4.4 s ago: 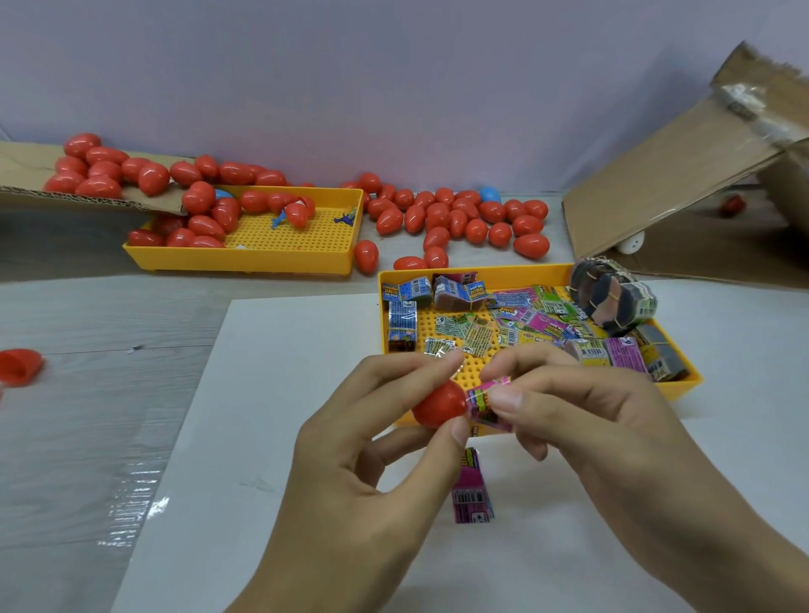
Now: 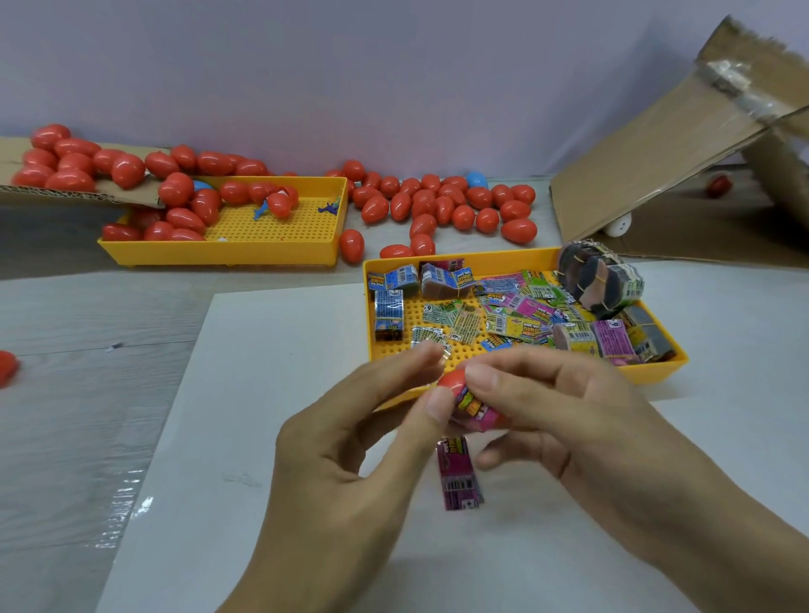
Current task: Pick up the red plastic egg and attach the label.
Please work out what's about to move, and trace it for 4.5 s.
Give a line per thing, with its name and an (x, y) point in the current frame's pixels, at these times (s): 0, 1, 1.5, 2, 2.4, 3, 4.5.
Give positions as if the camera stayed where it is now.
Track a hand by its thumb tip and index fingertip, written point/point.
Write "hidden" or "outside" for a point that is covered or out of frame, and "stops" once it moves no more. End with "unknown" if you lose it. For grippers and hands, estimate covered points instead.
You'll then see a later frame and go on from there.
red plastic egg: (469, 397) (487, 341) outside hidden hidden hidden hidden
pink sleeve label: (474, 408) (473, 337) hidden hidden hidden hidden hidden
left hand: (461, 395)/(459, 341) (424, 401)/(404, 314) unknown
right hand: (454, 396)/(446, 380) (464, 346)/(459, 322) outside (534, 281)/(438, 320) (503, 398)/(421, 403) (498, 371)/(411, 400) (454, 405)/(429, 478)

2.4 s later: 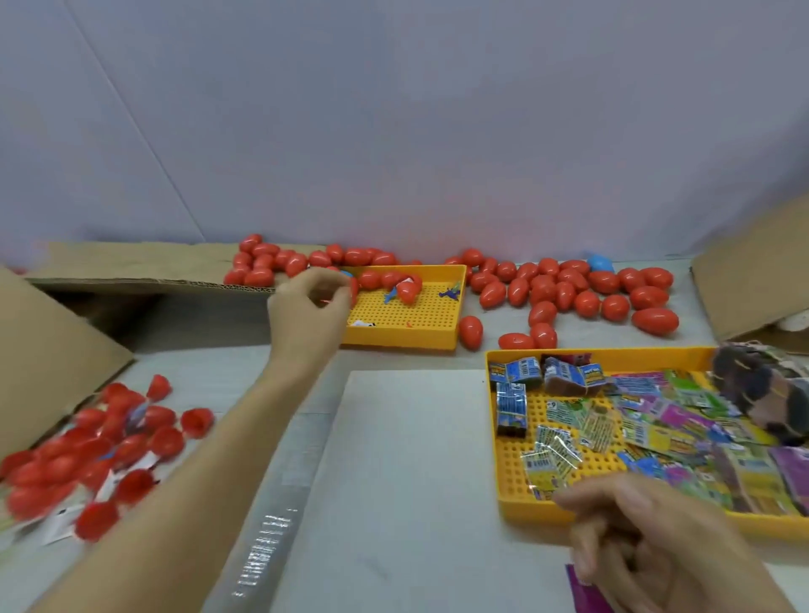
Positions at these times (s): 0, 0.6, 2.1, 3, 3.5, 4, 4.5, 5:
red plastic egg: hidden hidden (557, 551) (572, 528) (519, 492) (514, 500) (537, 546) (559, 584)
yellow sleeve label: (595, 528) (595, 528) (595, 528) (595, 528) (595, 528) (573, 526) (617, 586) (599, 558)
left hand: (347, 288)/(355, 284) (364, 289)/(348, 283) (555, 529)/(579, 516) (577, 587)/(558, 492) (538, 544)/(515, 457) (531, 529)/(525, 469) (585, 575)/(605, 552) (567, 556)/(584, 574)
right hand: (671, 563)/(555, 523) (661, 528)/(547, 522) (607, 551)/outside (616, 566)/(570, 490) (599, 600)/(578, 563) (558, 554)/(593, 573) (580, 586)/(582, 601) outside

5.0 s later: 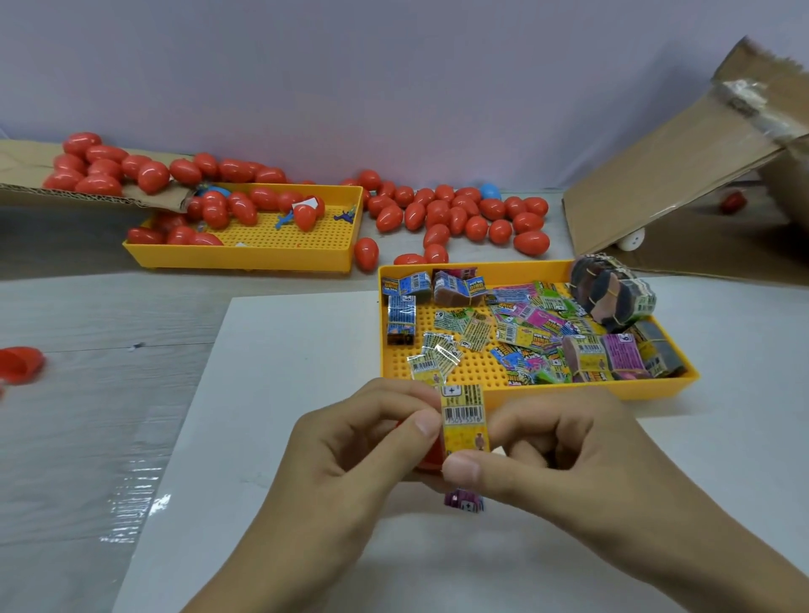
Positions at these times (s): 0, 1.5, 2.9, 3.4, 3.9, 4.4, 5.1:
red plastic egg: (431, 454) (436, 457) (424, 413) (422, 415) (441, 426) (455, 426) (466, 435)
yellow sleeve label: (464, 421) (461, 424) (459, 411) (451, 414) (476, 425) (485, 437) (487, 447)
left hand: (438, 427)/(454, 443) (485, 469)/(456, 432) (464, 456)/(451, 368) (465, 450)/(451, 365) unknown
right hand: (454, 483)/(487, 497) (481, 436)/(472, 434) (485, 431)/(471, 438) (479, 430)/(467, 437) (477, 410)/(483, 433) (467, 419)/(456, 416) (477, 416)/(442, 415)

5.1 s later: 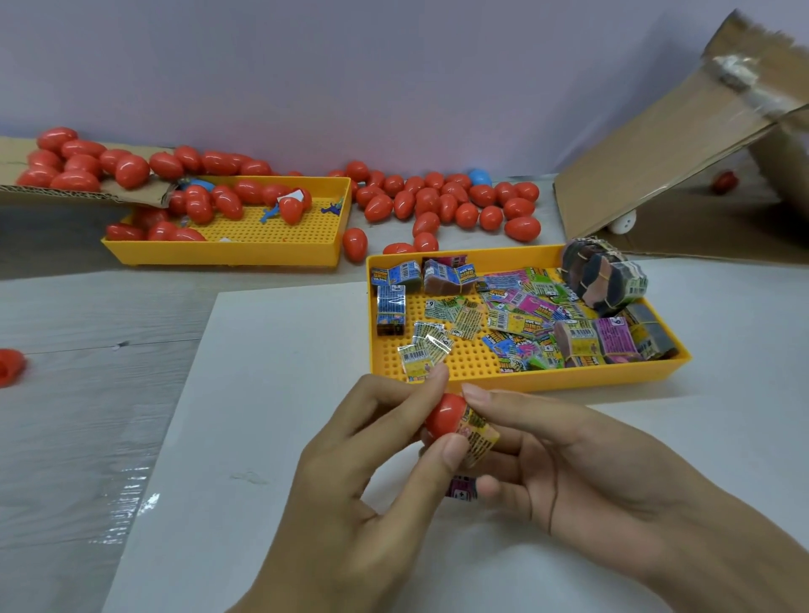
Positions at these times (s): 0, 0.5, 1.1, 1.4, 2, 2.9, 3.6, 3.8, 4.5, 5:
red plastic egg: (455, 425) (463, 428) (466, 433) (436, 398) hidden hidden hidden hidden hidden hidden
yellow sleeve label: (475, 436) (472, 433) (459, 432) (443, 397) hidden hidden hidden hidden hidden hidden
red plastic egg: hidden hidden hidden hidden hidden hidden hidden hidden (306, 166) (484, 396)
left hand: (451, 440)/(448, 352) (464, 449)/(457, 355) (443, 427)/(473, 418) (446, 449)/(427, 347) unknown
right hand: (466, 404)/(431, 405) (467, 404)/(424, 409) (417, 402)/(426, 305) (489, 402)/(450, 399) unknown

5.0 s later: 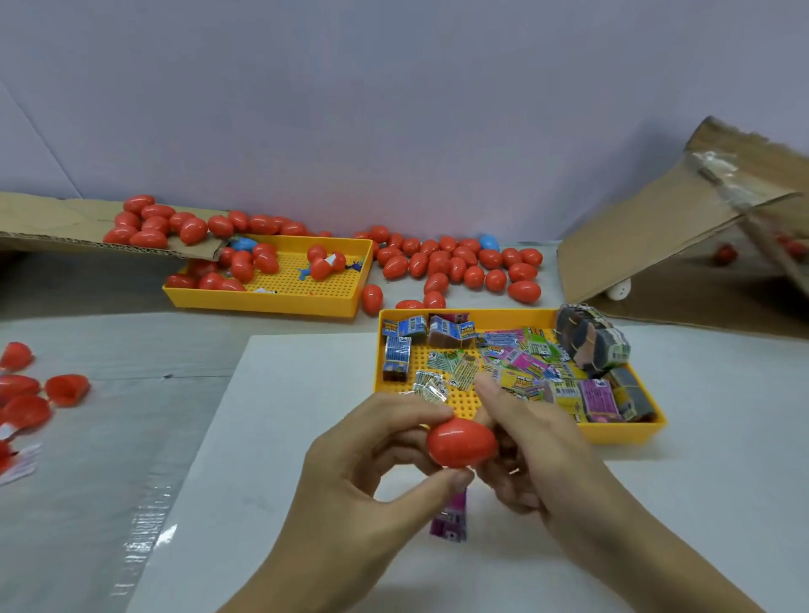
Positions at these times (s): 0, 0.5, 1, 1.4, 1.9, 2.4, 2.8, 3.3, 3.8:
red plastic egg: (460, 442) (445, 442) (433, 453) (424, 436) (425, 429) (397, 417) (386, 427) (376, 440) (418, 470)
pink sleeve label: (450, 514) (450, 514) (450, 514) (450, 514) (450, 514) (444, 502) (440, 432) (429, 434) (438, 426)
left hand: (469, 474)/(456, 403) (457, 498)/(444, 436) (425, 441)/(437, 436) (430, 476)/(426, 407) (427, 444)/(443, 414) (410, 453)/(403, 402) (403, 437)/(427, 430) (413, 440)/(435, 443) (417, 440)/(444, 460)
right hand: (483, 376)/(480, 463) (441, 407)/(451, 480) (417, 491)/(420, 434) (437, 433)/(436, 431) (437, 466)/(442, 418) (437, 521)/(414, 459) (447, 464)/(433, 439) (430, 477)/(434, 383) (452, 445)/(443, 376)

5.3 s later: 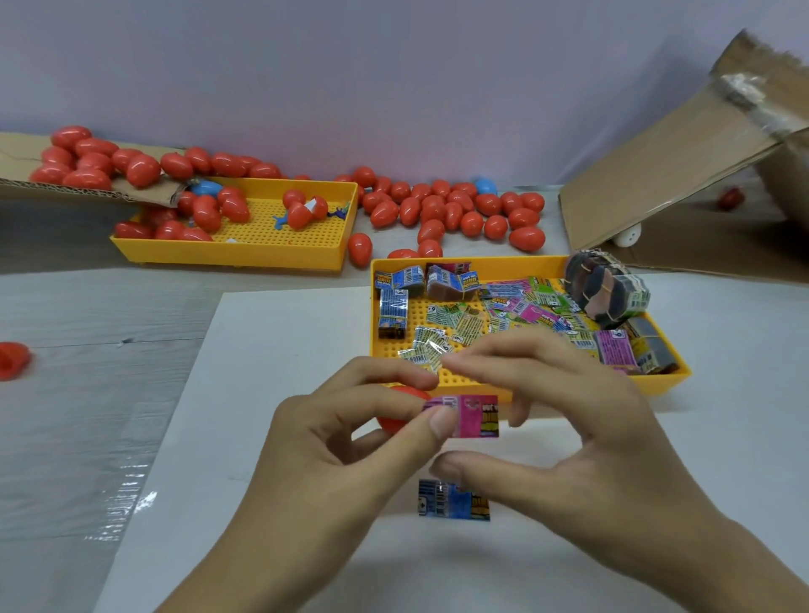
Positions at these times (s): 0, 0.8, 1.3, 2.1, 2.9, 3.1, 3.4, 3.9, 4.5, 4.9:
red plastic egg: (403, 407) (384, 405) (386, 388) (401, 396) (402, 390) (390, 387) (408, 409) (417, 395) (439, 420) (426, 407)
pink sleeve label: (464, 416) (435, 408) (430, 386) (443, 405) (486, 402) (469, 416) (465, 409) (483, 375) (473, 402) (472, 385)
left hand: (455, 426)/(461, 431) (454, 421)/(433, 410) (437, 425)/(430, 409) (464, 430)/(446, 415) (479, 446)/(469, 411) (462, 427)/(451, 402) (455, 427)/(456, 436) (446, 421)/(433, 343) (475, 447)/(463, 381) (463, 437)/(448, 377)
right hand: (441, 457)/(437, 360) (462, 442)/(450, 386) (466, 432)/(460, 379) (465, 451)/(468, 432) (494, 388)/(546, 427) (467, 398)/(530, 430) (470, 396)/(462, 425) (491, 390)/(485, 400) (493, 390)/(517, 455) (467, 411)/(469, 408)

